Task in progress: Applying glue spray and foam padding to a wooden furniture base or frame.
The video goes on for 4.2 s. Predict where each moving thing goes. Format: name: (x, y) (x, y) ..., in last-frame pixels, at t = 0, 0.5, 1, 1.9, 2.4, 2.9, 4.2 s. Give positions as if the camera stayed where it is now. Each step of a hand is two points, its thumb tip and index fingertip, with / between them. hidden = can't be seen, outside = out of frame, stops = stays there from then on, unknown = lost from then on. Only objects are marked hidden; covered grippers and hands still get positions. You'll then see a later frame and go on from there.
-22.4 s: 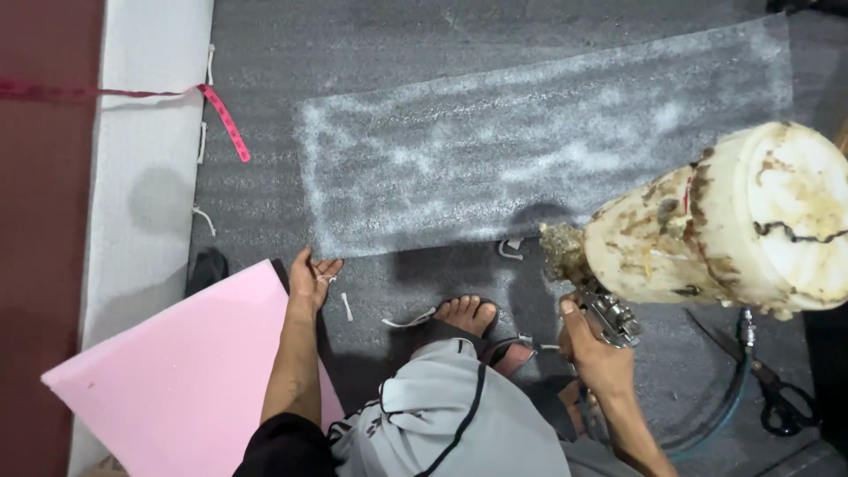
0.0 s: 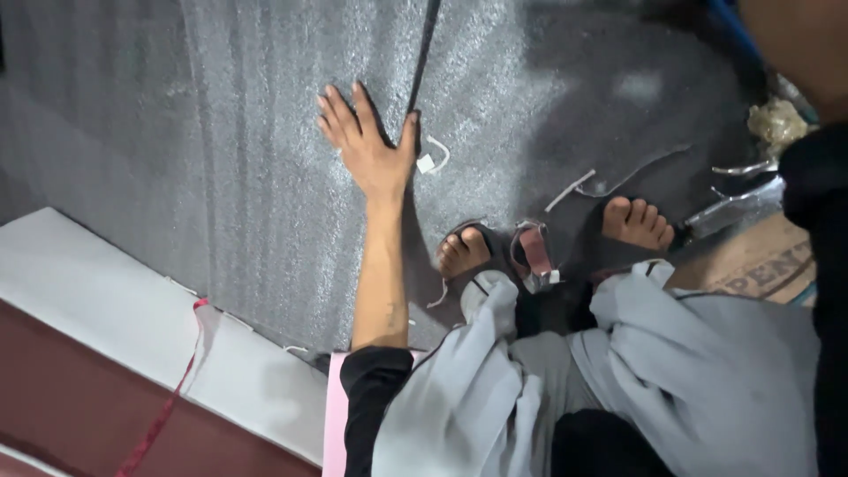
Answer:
long gray foam sheet: (305, 166) (363, 156) (353, 143) (358, 133) (374, 140) (377, 146) (360, 91)
left hand: (412, 114)/(350, 83) (222, 25)/(159, 15) (217, 14)/(222, 27) outside/(197, 34) (234, 1)/(211, 7) (445, 141)/(399, 101) (268, 322)/(269, 334)

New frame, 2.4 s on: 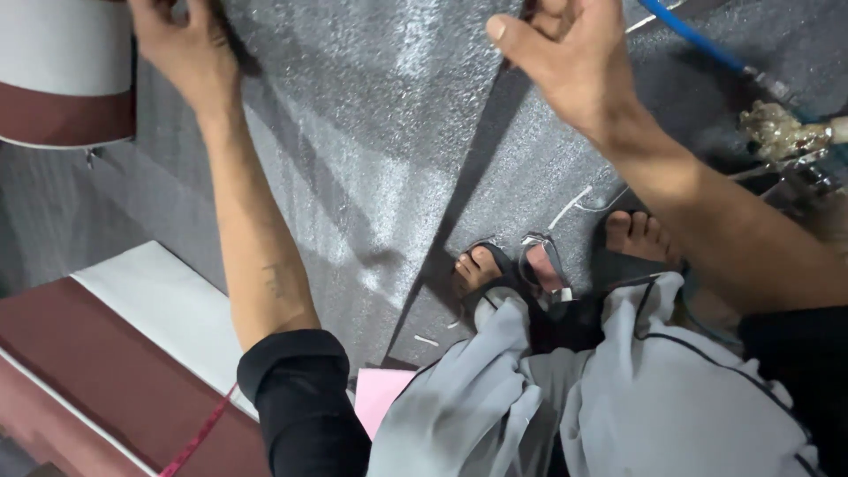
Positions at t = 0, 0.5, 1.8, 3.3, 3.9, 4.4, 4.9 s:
long gray foam sheet: (358, 126) (360, 132) (351, 65) (297, 104) (217, 114) hidden (136, 133)
left hand: outside (434, 129)/(382, 85) (267, 296)/(269, 306) (270, 186)/(219, 160) (319, 199)/(269, 187) (302, 270)/(235, 260) (263, 248)/(268, 215)
right hand: (497, 20)/(523, 25) outside (464, 64)/outside outside outside unknown

